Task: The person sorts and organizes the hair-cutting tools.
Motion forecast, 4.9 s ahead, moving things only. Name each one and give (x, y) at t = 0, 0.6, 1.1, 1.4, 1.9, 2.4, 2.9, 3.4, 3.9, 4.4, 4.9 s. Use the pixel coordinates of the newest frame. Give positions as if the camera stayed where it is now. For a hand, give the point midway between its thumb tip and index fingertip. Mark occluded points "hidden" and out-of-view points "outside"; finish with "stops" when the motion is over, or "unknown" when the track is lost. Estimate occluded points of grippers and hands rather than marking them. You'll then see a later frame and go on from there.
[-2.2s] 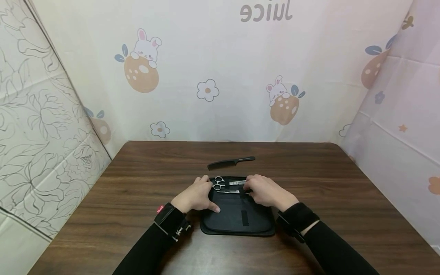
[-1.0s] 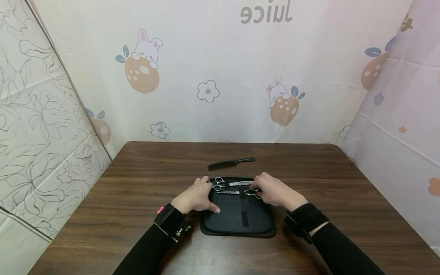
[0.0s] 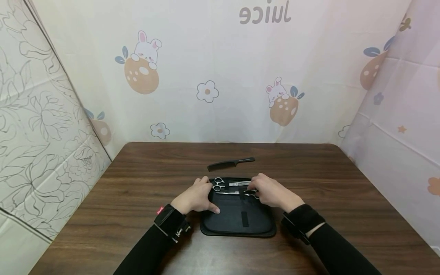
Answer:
right hand: (260, 194) (259, 194) (258, 194) (257, 194) (255, 194) (254, 194) (255, 194) (255, 194) (250, 187) (247, 175) (244, 168)

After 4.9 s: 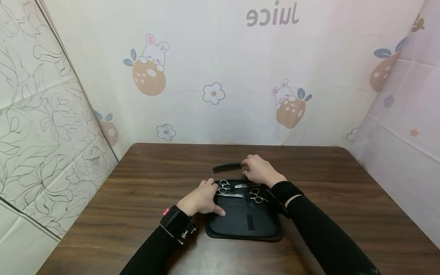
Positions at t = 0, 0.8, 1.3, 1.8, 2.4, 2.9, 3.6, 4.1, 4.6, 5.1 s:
black comb with handle: (236, 166) (237, 166) (236, 166) (240, 170) (241, 169) (243, 168) (241, 176) (237, 183) (234, 189) (233, 193)
left hand: (229, 202) (229, 201) (229, 201) (229, 202) (229, 202) (229, 202) (228, 203) (221, 199) (231, 190) (244, 199)
right hand: (249, 170) (244, 166) (243, 169) (248, 172) (252, 172) (252, 171) (250, 178) (252, 186) (252, 192) (246, 199)

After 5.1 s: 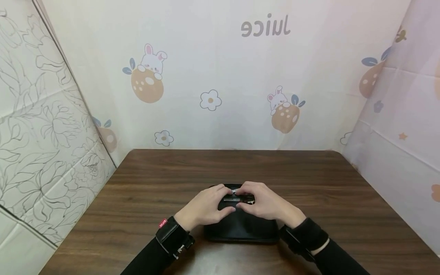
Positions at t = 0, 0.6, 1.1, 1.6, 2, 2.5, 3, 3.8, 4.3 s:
black comb with handle: (230, 196) (230, 202) (225, 201) (223, 204) (220, 207) (219, 211) (217, 214) (215, 218) (215, 221)
left hand: (240, 203) (240, 207) (230, 204) (225, 208) (222, 210) (218, 214) (216, 216) (215, 221) (215, 224)
right hand: (243, 202) (243, 207) (254, 202) (258, 209) stops

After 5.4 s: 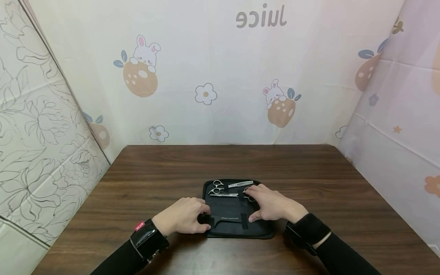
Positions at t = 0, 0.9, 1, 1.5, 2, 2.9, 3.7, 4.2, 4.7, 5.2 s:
black comb with handle: (213, 219) (217, 219) (217, 219) (217, 217) (218, 219) (222, 220) (226, 221) stops
left hand: (215, 225) (218, 224) (218, 224) (218, 223) (218, 225) (223, 225) (227, 226) (220, 227) (220, 226) (221, 223)

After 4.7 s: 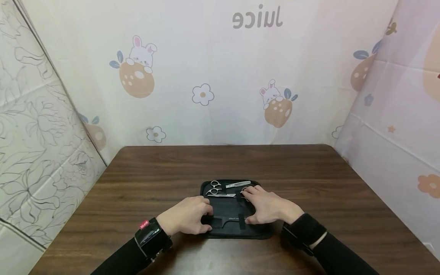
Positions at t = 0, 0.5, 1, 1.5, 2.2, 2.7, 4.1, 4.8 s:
black comb with handle: (222, 221) (222, 219) (224, 220) (227, 221) (225, 219) (225, 219) (231, 219) (231, 219)

